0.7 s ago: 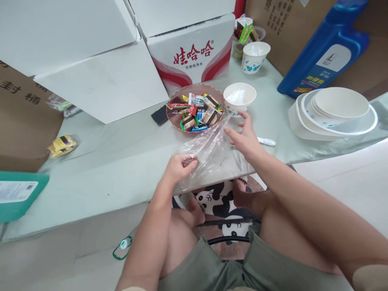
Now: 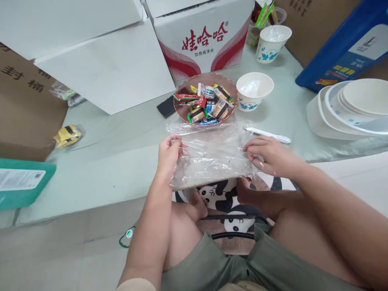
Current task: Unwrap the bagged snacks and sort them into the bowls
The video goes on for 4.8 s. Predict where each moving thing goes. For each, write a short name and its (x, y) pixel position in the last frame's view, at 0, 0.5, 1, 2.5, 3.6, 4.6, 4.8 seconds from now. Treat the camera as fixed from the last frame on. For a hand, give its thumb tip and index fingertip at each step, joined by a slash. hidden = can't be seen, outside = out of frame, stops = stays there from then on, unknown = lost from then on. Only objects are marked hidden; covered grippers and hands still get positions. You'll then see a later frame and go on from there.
clear plastic wrap: (211, 154) (214, 151) (220, 167) (238, 155) (220, 159) (204, 168) (204, 166)
left hand: (182, 142)/(181, 139) (184, 142)/(181, 142) (196, 144)/(197, 145) (203, 167)/(208, 147) (179, 149)/(181, 153) (164, 155)/(162, 164) (164, 155)/(161, 158)
right hand: (254, 160)/(252, 163) (247, 165)/(244, 164) (260, 172)/(268, 183) (268, 129)/(266, 143) (250, 153)/(254, 157) (240, 166)/(246, 143) (240, 162)/(238, 144)

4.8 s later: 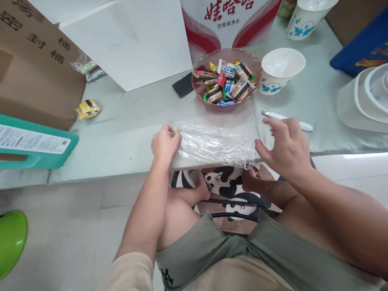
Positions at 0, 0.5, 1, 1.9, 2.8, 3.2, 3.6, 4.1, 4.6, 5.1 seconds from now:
clear plastic wrap: (215, 146) (216, 146) (226, 162) (223, 166) (241, 154) (227, 143) (227, 147) (237, 143) (246, 144) (243, 136)
left hand: (177, 132)/(174, 134) (212, 166)/(217, 144) (203, 135)/(212, 132) (217, 135)/(219, 134) (203, 130)/(207, 137) (216, 141)/(207, 120) (224, 142)/(221, 136) (214, 128)/(218, 133) (236, 133)/(236, 119) (240, 141)/(248, 136)
right hand: (256, 141)/(256, 123) (233, 163)/(221, 149) (277, 144)/(275, 106) (237, 154)/(230, 133) (259, 120)/(253, 129) (241, 143)/(245, 120) (236, 142)/(239, 143) (257, 137)/(249, 137) (253, 147)/(255, 149) (248, 141)/(243, 137)

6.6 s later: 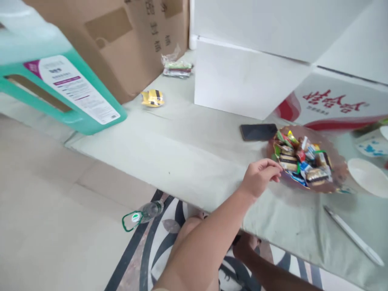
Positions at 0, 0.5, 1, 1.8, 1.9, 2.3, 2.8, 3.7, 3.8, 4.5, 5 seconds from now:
clear plastic wrap: (153, 99) (153, 99) (156, 109) (301, 185) (298, 196) (298, 198) (316, 211) (303, 196) (304, 196) (299, 197) (311, 217)
yellow snack packets: (152, 98) (152, 98) (157, 109) (305, 187) (300, 197) (298, 197) (314, 208) (306, 193) (307, 193) (300, 196) (309, 210)
white utility knife: (355, 237) (355, 237) (355, 237) (355, 237) (355, 237) (345, 217) (355, 218) (329, 211) (328, 211) (332, 223) (382, 246)
left hand: (281, 168)/(280, 170) (204, 128)/(208, 144) unknown

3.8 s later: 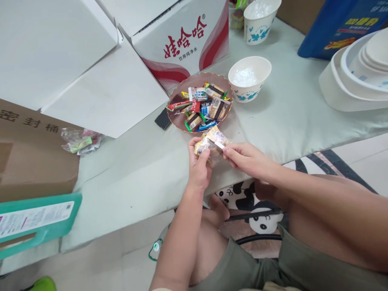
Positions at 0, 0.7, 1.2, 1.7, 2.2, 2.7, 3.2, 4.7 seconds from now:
clear plastic wrap: (210, 145) (206, 150) (225, 156) (222, 148) (214, 153) (221, 154) (226, 155) (199, 170)
yellow snack packets: (209, 141) (205, 149) (220, 152) (207, 150) (213, 153) (226, 151) (218, 154) (207, 166)
white utility knife: (221, 145) (249, 142) (263, 147) stops
left hand: (210, 147)/(200, 141) (200, 152)/(190, 148) (226, 156)/(217, 155) (197, 154)/(193, 149) (193, 149)/(195, 151) (201, 162)/(196, 155) (202, 156)/(204, 158) (174, 153)/(177, 167)
right hand: (221, 149)/(228, 163) (246, 143)/(249, 147) (235, 152)/(223, 148) (255, 141)/(251, 145) (234, 150)/(224, 147) (244, 147)/(236, 135) (236, 160)/(229, 144) (224, 158)/(214, 152)

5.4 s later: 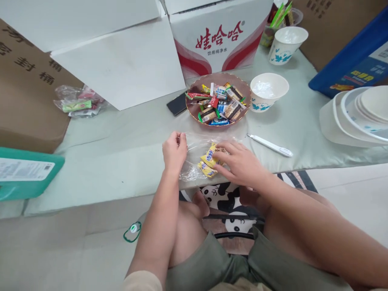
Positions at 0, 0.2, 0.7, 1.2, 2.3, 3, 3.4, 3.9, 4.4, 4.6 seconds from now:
clear plastic wrap: (197, 158) (196, 156) (199, 155) (204, 150) (213, 168) (223, 146) (222, 150) (231, 168) (228, 165) (225, 162)
yellow snack packets: (209, 160) (204, 165) (210, 170) (245, 148) (215, 113) stops
left hand: (184, 133)/(184, 141) (184, 133)/(184, 141) (180, 133)/(181, 140) (178, 134)/(178, 141) (196, 139)/(193, 144) (194, 134)/(189, 137) (187, 137)/(183, 141) (228, 200)/(224, 160) (230, 145)/(226, 154) (210, 134)/(208, 145)
right hand: (213, 163)/(211, 158) (209, 160)/(199, 156) (221, 170)/(210, 163) (236, 162)/(242, 149) (237, 144)/(238, 146) (265, 118)/(263, 121) (256, 131)/(253, 129) (248, 144)/(254, 155) (240, 150)/(242, 165) (243, 147)/(244, 164)

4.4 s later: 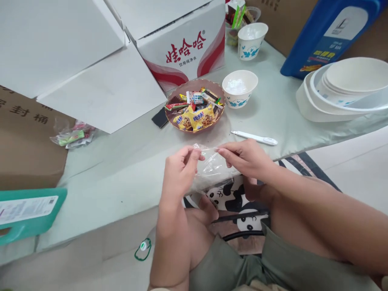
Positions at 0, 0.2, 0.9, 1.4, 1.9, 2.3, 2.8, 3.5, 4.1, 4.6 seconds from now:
clear plastic wrap: (210, 167) (206, 166) (189, 163) (200, 159) (197, 157) (199, 157) (207, 180) (210, 166) (203, 171) (193, 160)
left hand: (207, 148)/(208, 157) (185, 142)/(189, 152) (150, 140)/(157, 150) (154, 140)/(161, 151) (158, 146)/(168, 154) (144, 144)/(155, 154) (162, 141)/(167, 152) (161, 142)/(168, 149) (155, 141)/(162, 149) (143, 145)/(150, 153)
right hand: (218, 151)/(224, 165) (219, 148)/(226, 163) (219, 157)/(222, 158) (234, 126)/(235, 126) (225, 149)/(220, 128) (244, 132)/(238, 127) (225, 140)/(231, 152) (240, 117)/(238, 131) (226, 133)/(230, 134) (247, 129)/(250, 118)

